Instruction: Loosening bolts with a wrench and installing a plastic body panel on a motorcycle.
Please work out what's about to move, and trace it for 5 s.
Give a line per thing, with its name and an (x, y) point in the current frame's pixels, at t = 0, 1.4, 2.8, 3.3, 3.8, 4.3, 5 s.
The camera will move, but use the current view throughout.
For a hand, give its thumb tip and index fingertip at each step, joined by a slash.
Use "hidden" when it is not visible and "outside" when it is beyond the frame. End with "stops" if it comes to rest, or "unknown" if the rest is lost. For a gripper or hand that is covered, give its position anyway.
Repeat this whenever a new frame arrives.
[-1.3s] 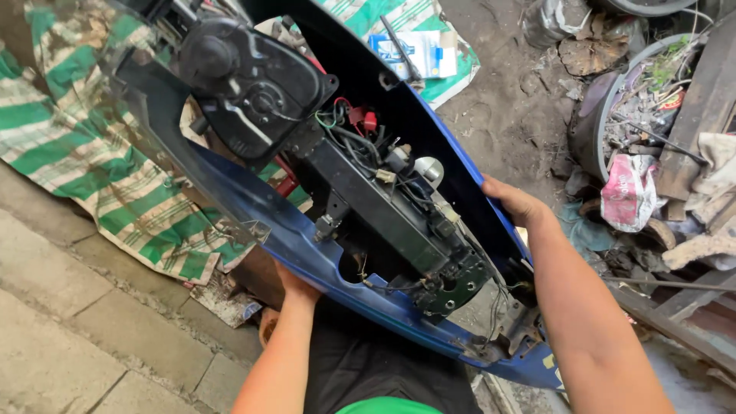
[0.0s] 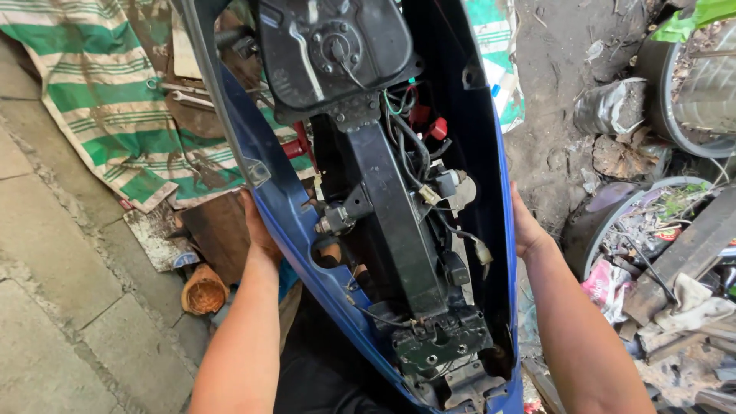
blue plastic motorcycle body panel: (287, 219) (295, 200) (300, 203) (297, 189) (270, 174) (271, 159) (275, 151)
left hand: (250, 185)/(291, 176) (260, 165)/(294, 162) (273, 171)/(254, 135) (293, 126)/(258, 107) outside (251, 7)/outside outside
right hand: (511, 186)/(483, 198) (479, 166)/(445, 182) (455, 211)/(462, 191) (452, 207)/(458, 190) (448, 116)/(481, 109) (423, 7)/(446, 25) (380, 6)/(409, 14)

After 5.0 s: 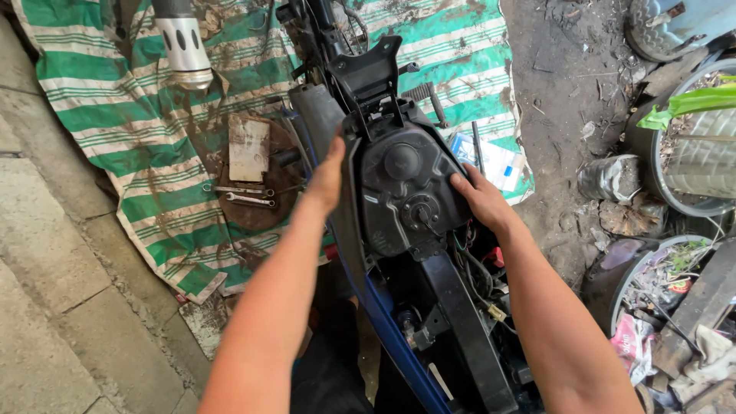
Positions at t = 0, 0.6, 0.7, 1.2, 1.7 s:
blue plastic motorcycle body panel: (363, 282) (364, 282) (363, 281) (365, 281) (373, 294)
left hand: (342, 135)/(344, 124) (352, 136)/(352, 130) (345, 133)/(351, 128) (396, 144)/(344, 120) (412, 148)/(339, 131)
right hand: (448, 173)/(461, 163) (433, 176)/(456, 154) (432, 174)/(456, 150) (428, 179)/(453, 146) (434, 178)/(459, 147)

